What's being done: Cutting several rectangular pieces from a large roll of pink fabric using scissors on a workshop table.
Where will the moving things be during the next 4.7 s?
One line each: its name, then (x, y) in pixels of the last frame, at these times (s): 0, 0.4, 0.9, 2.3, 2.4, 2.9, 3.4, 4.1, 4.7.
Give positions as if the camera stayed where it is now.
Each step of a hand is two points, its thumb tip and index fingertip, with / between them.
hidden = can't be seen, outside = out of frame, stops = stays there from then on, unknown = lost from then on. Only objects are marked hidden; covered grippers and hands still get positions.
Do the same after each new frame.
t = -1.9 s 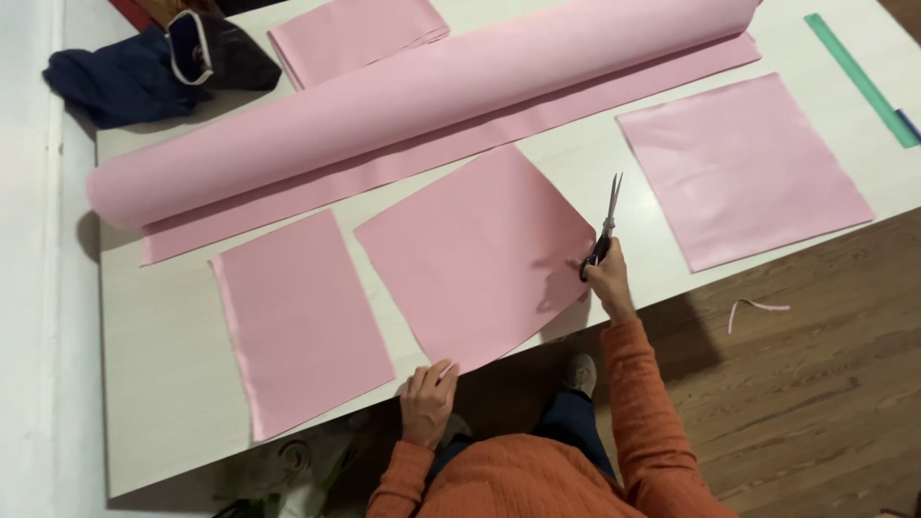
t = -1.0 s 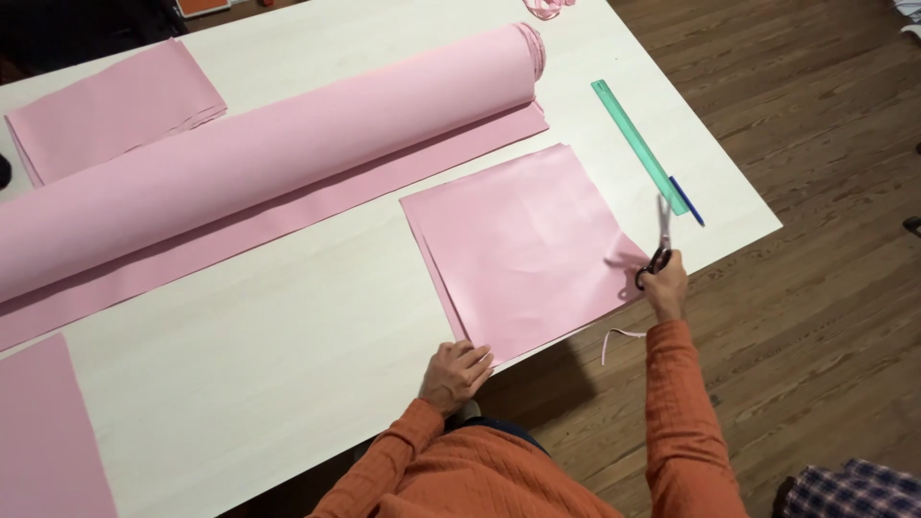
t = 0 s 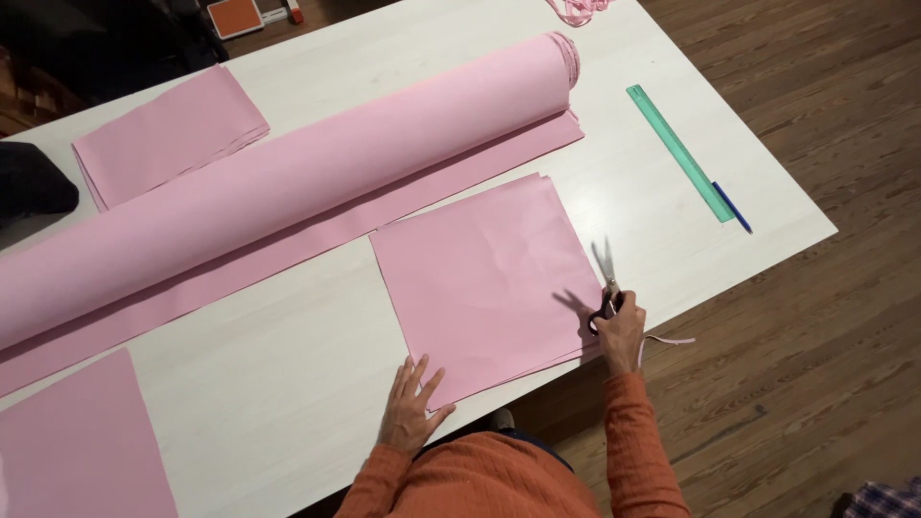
black-handled scissors: (609, 288) (633, 271) stops
right hand: (589, 311)/(610, 299) (598, 292)/(622, 284) stops

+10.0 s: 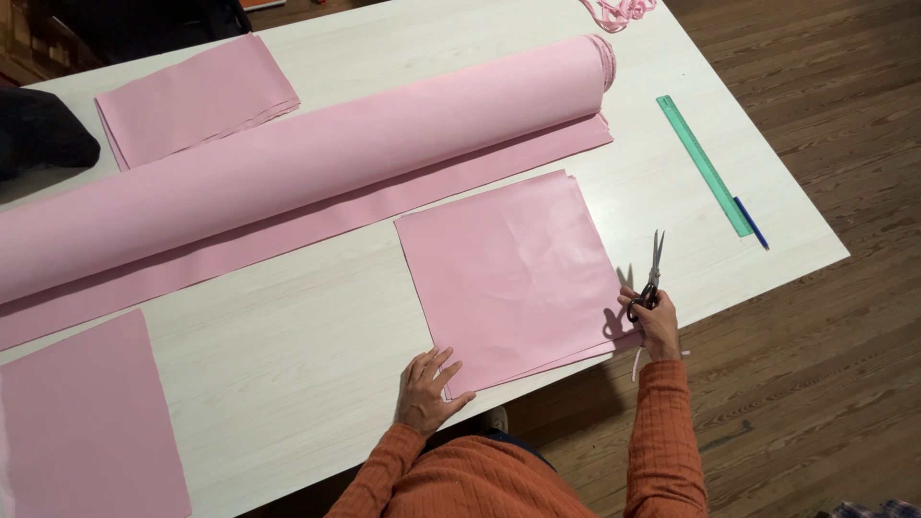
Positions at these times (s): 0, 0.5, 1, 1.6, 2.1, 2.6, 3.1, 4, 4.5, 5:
right hand: (624, 296)/(637, 288) (624, 296)/(637, 289) (624, 295)/(636, 289) (625, 299)/(637, 292) (607, 295)/(633, 299) (609, 293)/(631, 294) (620, 286)/(639, 301) (637, 293)/(648, 288) stops

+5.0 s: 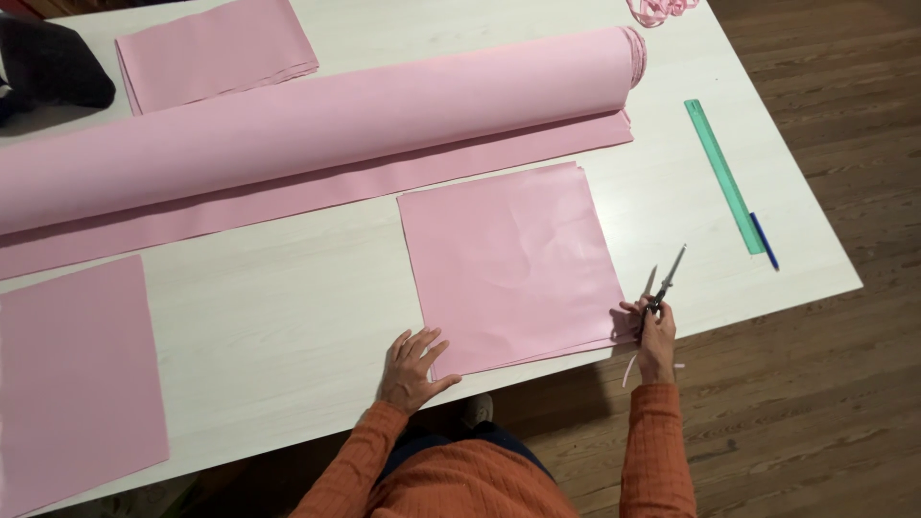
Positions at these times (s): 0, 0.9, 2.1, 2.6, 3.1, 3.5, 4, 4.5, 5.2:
black-handled scissors: (663, 288) (501, 304) (367, 363) (404, 416) (398, 431) (397, 426) (401, 416) (390, 412) (389, 407)
rectangular pink fabric piece with pale edge: (75, 377) (75, 377) (150, 319) (245, 308) (255, 305) stops
left hand: (463, 378)/(448, 343) (397, 402)/(385, 385) (327, 352)/(302, 312) (366, 395)/(355, 355) (373, 376)/(370, 379) stops
right hand: (641, 296)/(646, 293) (508, 336)/(486, 323) (362, 403)/(363, 392) (414, 434)/(405, 451) (397, 454)/(397, 476) (394, 461)/(392, 467) (395, 449)/(393, 452) (384, 442)/(390, 450) (382, 438)/(387, 448)

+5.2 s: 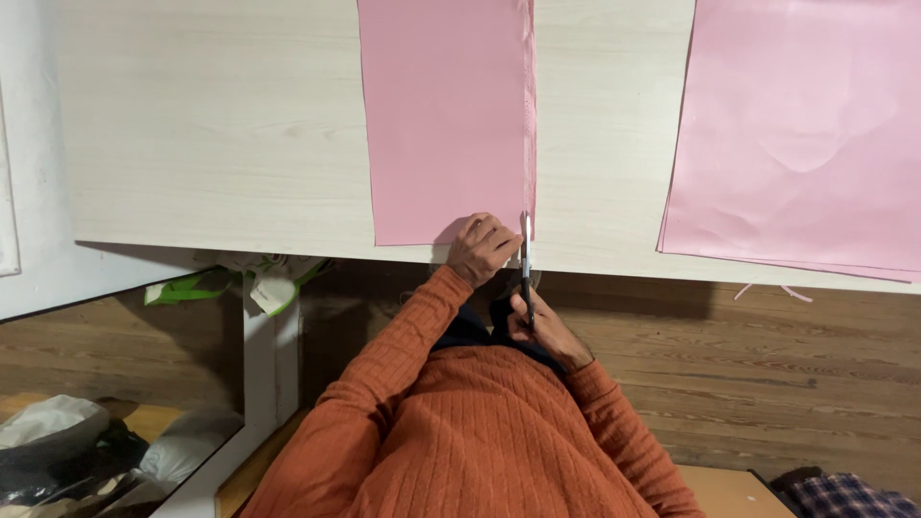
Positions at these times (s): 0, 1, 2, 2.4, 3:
left hand: (516, 234)/(513, 241) (519, 250)/(520, 251) (518, 252)/(518, 256) (522, 257)/(522, 257) (522, 268)/(522, 261)
right hand: (513, 295)/(511, 303) (514, 287)/(512, 296) (515, 282)/(510, 291) (524, 281)/(510, 281) (519, 282)/(507, 276)

